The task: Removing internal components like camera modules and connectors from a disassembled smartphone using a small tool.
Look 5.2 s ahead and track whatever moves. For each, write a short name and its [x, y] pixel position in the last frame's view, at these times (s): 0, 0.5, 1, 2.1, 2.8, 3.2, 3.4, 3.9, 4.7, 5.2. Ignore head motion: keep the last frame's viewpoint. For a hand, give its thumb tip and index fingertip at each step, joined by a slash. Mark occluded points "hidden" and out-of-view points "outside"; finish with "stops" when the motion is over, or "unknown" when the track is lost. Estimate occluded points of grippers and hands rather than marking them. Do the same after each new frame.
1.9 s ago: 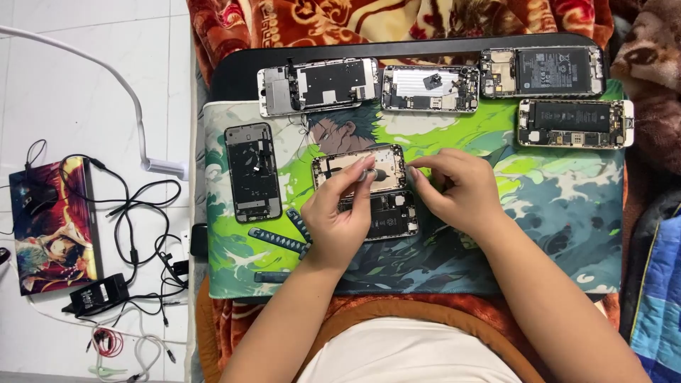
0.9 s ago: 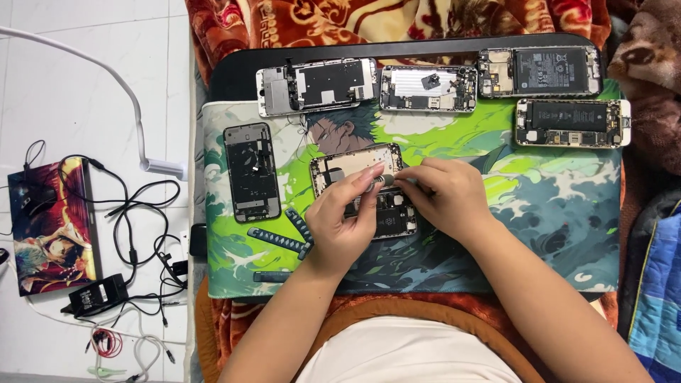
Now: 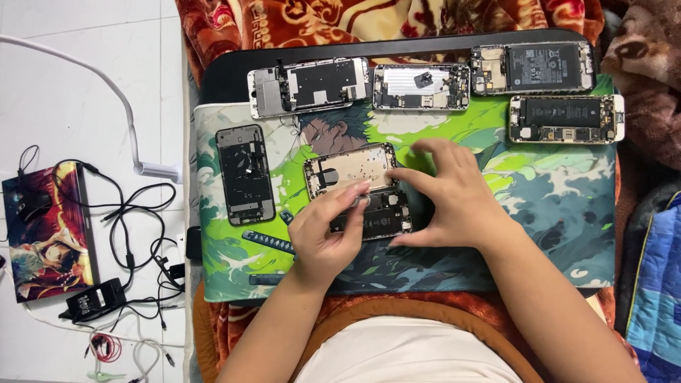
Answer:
small precision screwdriver: [364, 198] [379, 199] [394, 201] hidden hidden [358, 186] [367, 184] [370, 190] [377, 194] [368, 201]
left hand: [367, 197]/[360, 188] [382, 198]/[380, 190] [390, 207]/[397, 202] [406, 208]/[409, 210] [403, 212]/[415, 214] [351, 186]/[345, 175] [365, 183]/[364, 176] [366, 188]/[362, 179] [371, 194]/[366, 187] [370, 198]/[366, 190]
right hand: [386, 239]/[392, 172] [391, 240]/[392, 180] [393, 239]/[393, 182] [397, 240]/[397, 182] [396, 241]/[395, 181] [388, 237]/[393, 182] [387, 221]/[392, 184] [385, 194]/[390, 186] [387, 196]/[384, 190] [393, 251]/[398, 183]

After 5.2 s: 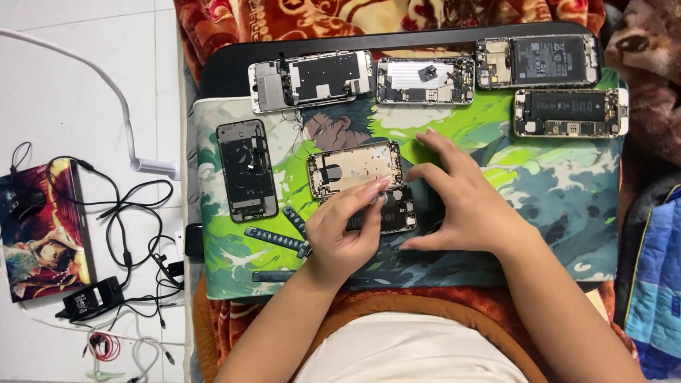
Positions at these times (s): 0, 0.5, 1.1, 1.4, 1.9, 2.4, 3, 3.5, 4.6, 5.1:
small precision screwdriver: [383, 196] [411, 199] [416, 201] [417, 201] [416, 204] [418, 204] hidden hidden hidden hidden
left hand: [384, 193]/[382, 184] [407, 197]/[412, 187] [413, 200]/[418, 190] [413, 200]/[418, 191] [413, 201]/[418, 192] [413, 202]/[420, 195] [417, 210]/[431, 206] [416, 210]/[430, 202] [432, 217]/[448, 215] [438, 224]/[449, 225]
right hand: [403, 247]/[409, 178] [402, 230]/[426, 185] [403, 230]/[426, 189] [403, 231]/[428, 190] [411, 218]/[424, 204] [418, 209]/[420, 206] [413, 217]/[421, 200] [408, 238]/[429, 195] [415, 228]/[433, 199] [419, 225]/[433, 202]

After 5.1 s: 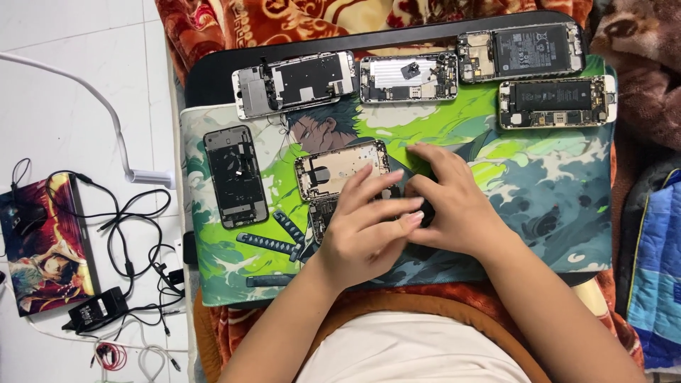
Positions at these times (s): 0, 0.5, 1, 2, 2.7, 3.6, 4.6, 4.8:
small precision screwdriver: hidden hidden hidden [324, 165] [361, 183] [376, 190] [391, 218] [392, 219]
left hand: [415, 220]/[423, 220] [423, 216]/[422, 222] [412, 212]/[417, 215] [311, 167]/[298, 150] [354, 181]/[347, 168] [369, 188]/[361, 174] [388, 216]/[395, 212] [389, 214]/[398, 212]
right hand: [403, 221]/[415, 196] [399, 224]/[414, 196] [398, 225]/[414, 197] [391, 229]/[410, 197] [394, 202]/[395, 186] [393, 197]/[393, 185] [388, 231]/[415, 201] [387, 230]/[415, 202]

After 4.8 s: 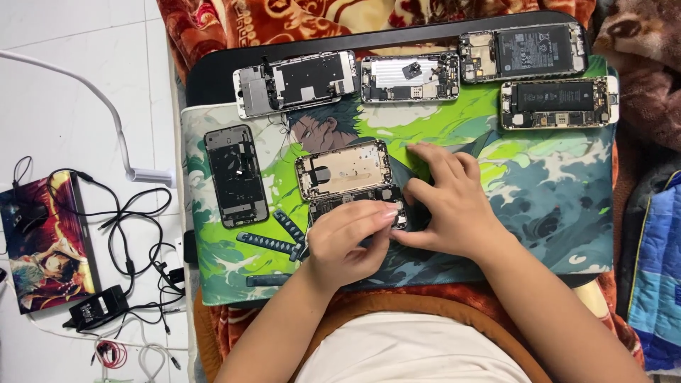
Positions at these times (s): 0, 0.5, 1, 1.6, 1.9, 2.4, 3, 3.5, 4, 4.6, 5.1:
small precision screwdriver: [393, 219] hidden hidden hidden hidden [312, 171] [341, 168] [329, 167] [324, 169] [330, 168] [331, 168]
left hand: [389, 215]/[398, 213] [396, 218]/[406, 214] [422, 233]/[425, 235] [413, 220]/[422, 229] [411, 222]/[415, 215] [307, 169]/[294, 155] [342, 164]/[336, 148] [331, 165]/[319, 150] [325, 164]/[305, 153] [325, 165]/[306, 156] [326, 166]/[306, 159]
right hand: [388, 230]/[416, 202] [389, 229]/[418, 201] [395, 230]/[419, 202] [401, 219]/[421, 203] [404, 220]/[421, 203] [386, 228]/[414, 202] [385, 229]/[414, 202] [386, 211]/[400, 186] [355, 177]/[359, 167] [357, 169]/[358, 170] [358, 170]/[359, 171]

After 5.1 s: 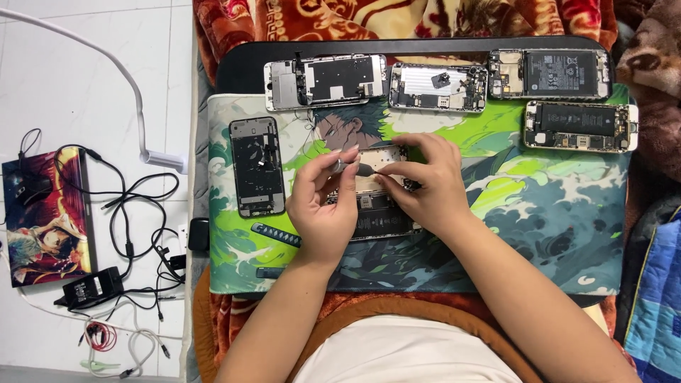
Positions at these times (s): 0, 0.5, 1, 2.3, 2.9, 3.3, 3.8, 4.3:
small precision screwdriver: [359, 168] [359, 169] [360, 169] [416, 198] [423, 202] [419, 207] [419, 207] [416, 201]
left hand: [357, 164]/[340, 156] [358, 166]/[341, 155] [360, 166]/[343, 155] [420, 196]/[422, 183] [419, 201]/[418, 190] [422, 203]/[420, 195] [421, 204]/[417, 195] [416, 199]/[416, 189]
right hand: [381, 173]/[383, 174] [381, 173]/[383, 174] [380, 174]/[382, 174] [409, 242]/[437, 203] [422, 219]/[429, 205] [427, 211]/[427, 210] [425, 213]/[427, 210] [412, 242]/[429, 200]

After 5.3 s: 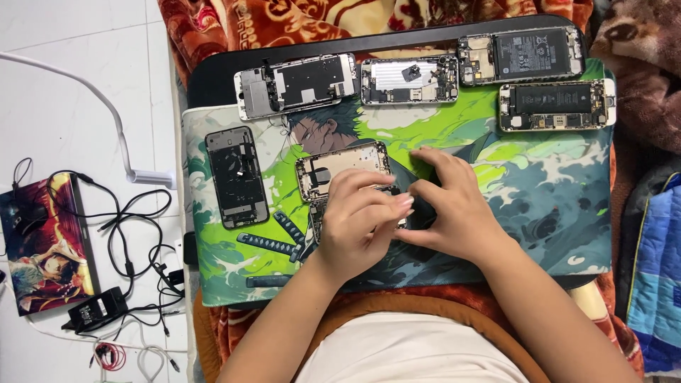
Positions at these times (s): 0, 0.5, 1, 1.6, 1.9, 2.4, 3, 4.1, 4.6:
small precision screwdriver: hidden hidden hidden hidden [377, 195] [348, 181] [384, 197] stops
left hand: [406, 204]/[412, 205] [421, 213]/[422, 203] [417, 208]/[418, 211] [407, 207]/[415, 208] [372, 195]/[369, 187] [344, 179]/[341, 167] [382, 196]/[381, 188] [385, 203]/[387, 196] [384, 201]/[385, 194]
right hand: [396, 230]/[413, 197] [403, 222]/[414, 196] [397, 229]/[414, 200] [397, 227]/[412, 197] [391, 232]/[410, 203] [390, 229]/[408, 204] [390, 198]/[391, 193] [397, 198]/[395, 196] [395, 199]/[394, 197]

